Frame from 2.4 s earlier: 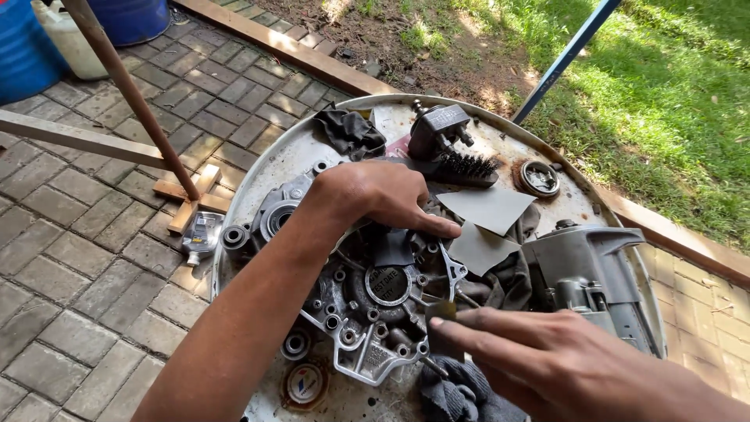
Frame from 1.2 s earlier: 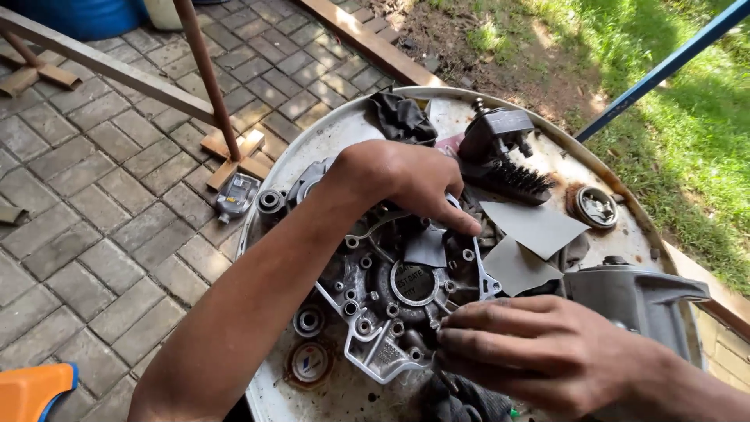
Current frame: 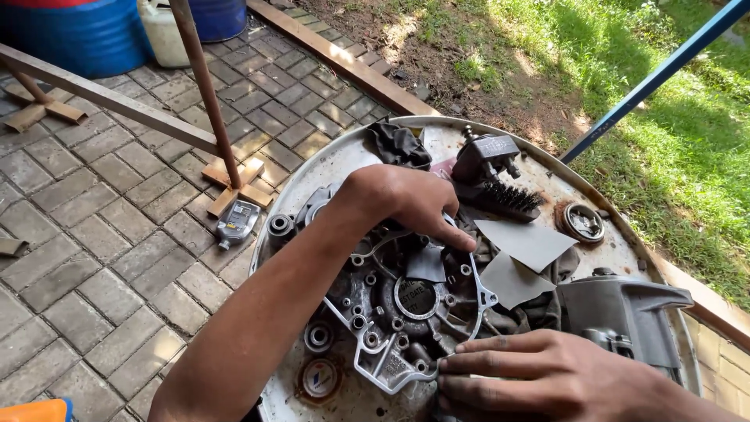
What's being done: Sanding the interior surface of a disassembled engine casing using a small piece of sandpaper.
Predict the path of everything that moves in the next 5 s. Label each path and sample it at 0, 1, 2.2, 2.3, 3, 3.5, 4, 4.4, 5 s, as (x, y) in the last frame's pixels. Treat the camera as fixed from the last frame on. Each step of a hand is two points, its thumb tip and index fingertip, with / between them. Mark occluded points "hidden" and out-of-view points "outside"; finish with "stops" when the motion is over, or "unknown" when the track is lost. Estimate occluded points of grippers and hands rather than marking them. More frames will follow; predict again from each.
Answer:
small folded piece of sandpaper: (443, 377) (445, 370) (446, 356) (443, 376) (451, 364) (456, 366) (449, 345) (443, 385) (449, 378)
right hand: outside/(447, 389) (504, 421)/(453, 392) (496, 397)/(469, 381) (517, 421)/(453, 393) outside/(478, 405) (493, 412)/(483, 397) (495, 385)/(471, 366) outside/(446, 396) (491, 413)/(472, 398)

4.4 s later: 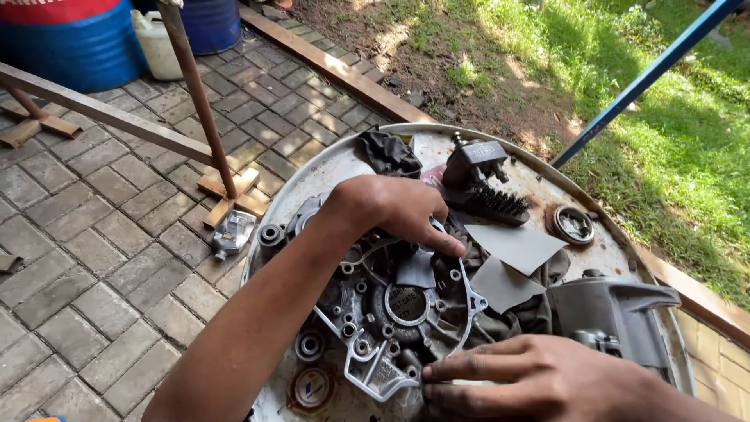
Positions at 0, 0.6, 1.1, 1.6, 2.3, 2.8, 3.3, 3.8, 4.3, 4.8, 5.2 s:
small folded piece of sandpaper: (429, 389) (435, 382) (442, 359) (438, 352) (436, 356) (437, 349) (437, 349) (437, 359) (434, 366) (430, 363) (423, 393)
right hand: outside/(433, 401) (475, 416)/(459, 402) (482, 399)/(461, 382) (495, 398)/(442, 371) (507, 412)/(465, 387) (489, 397)/(460, 374) (480, 393)/(458, 378) (494, 408)/(476, 392) (491, 411)/(458, 391) (471, 413)/(441, 390) outside/(423, 406)

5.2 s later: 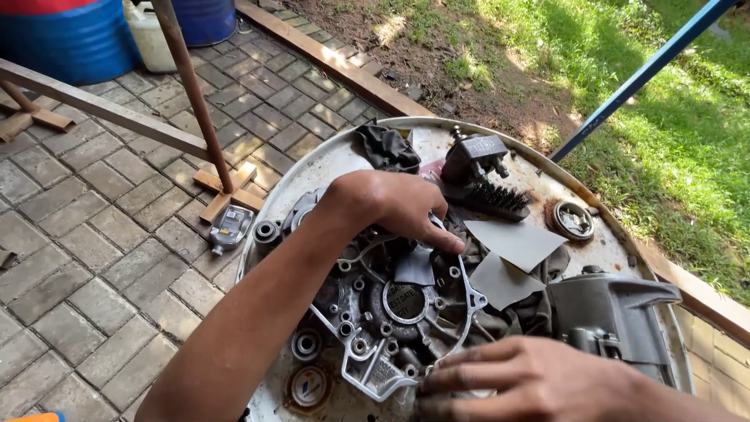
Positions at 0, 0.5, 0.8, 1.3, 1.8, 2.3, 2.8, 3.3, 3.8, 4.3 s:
small folded piece of sandpaper: (422, 393) (423, 389) (422, 390) (420, 388) (421, 388) (422, 381) (421, 371) stops
right hand: outside/(422, 404) outside outside/(423, 407) outside/(420, 403) outside/(422, 406) outside outside/(435, 405) (465, 415)/(435, 398) (466, 420)/(429, 399) (459, 416)/(436, 398)

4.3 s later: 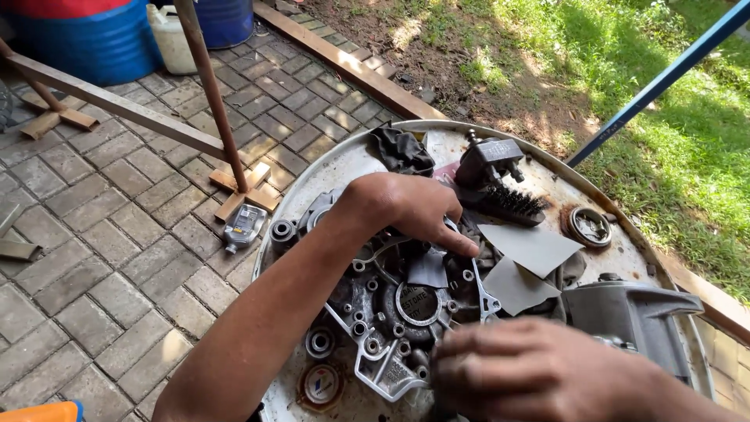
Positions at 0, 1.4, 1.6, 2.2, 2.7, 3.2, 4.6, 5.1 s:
small folded piece of sandpaper: (436, 369) (458, 321) (475, 306) (449, 357) (443, 358) (444, 356) (441, 387) (439, 373)
right hand: (472, 419)/(449, 400) (489, 327)/(457, 309) (488, 313)/(469, 303) (468, 400)/(454, 386) (479, 403)/(449, 389) (480, 400)/(451, 388) outside/(452, 419) outside/(464, 411)

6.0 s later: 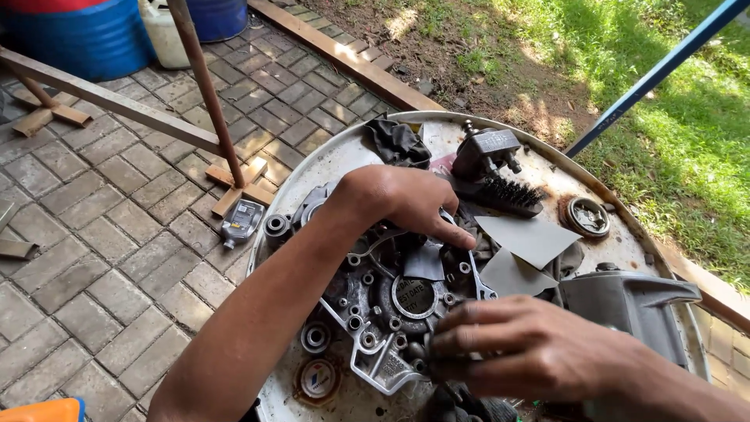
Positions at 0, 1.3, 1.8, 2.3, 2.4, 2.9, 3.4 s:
small folded piece of sandpaper: (431, 352) (421, 339) (427, 337) (433, 348) (427, 338) (434, 340) (438, 342)
right hand: (465, 389)/(439, 373) (433, 381)/(456, 365) (448, 390)/(463, 373) (448, 412)/(470, 395) (447, 386)/(450, 374) (454, 387)/(459, 376) (464, 385)/(468, 376)

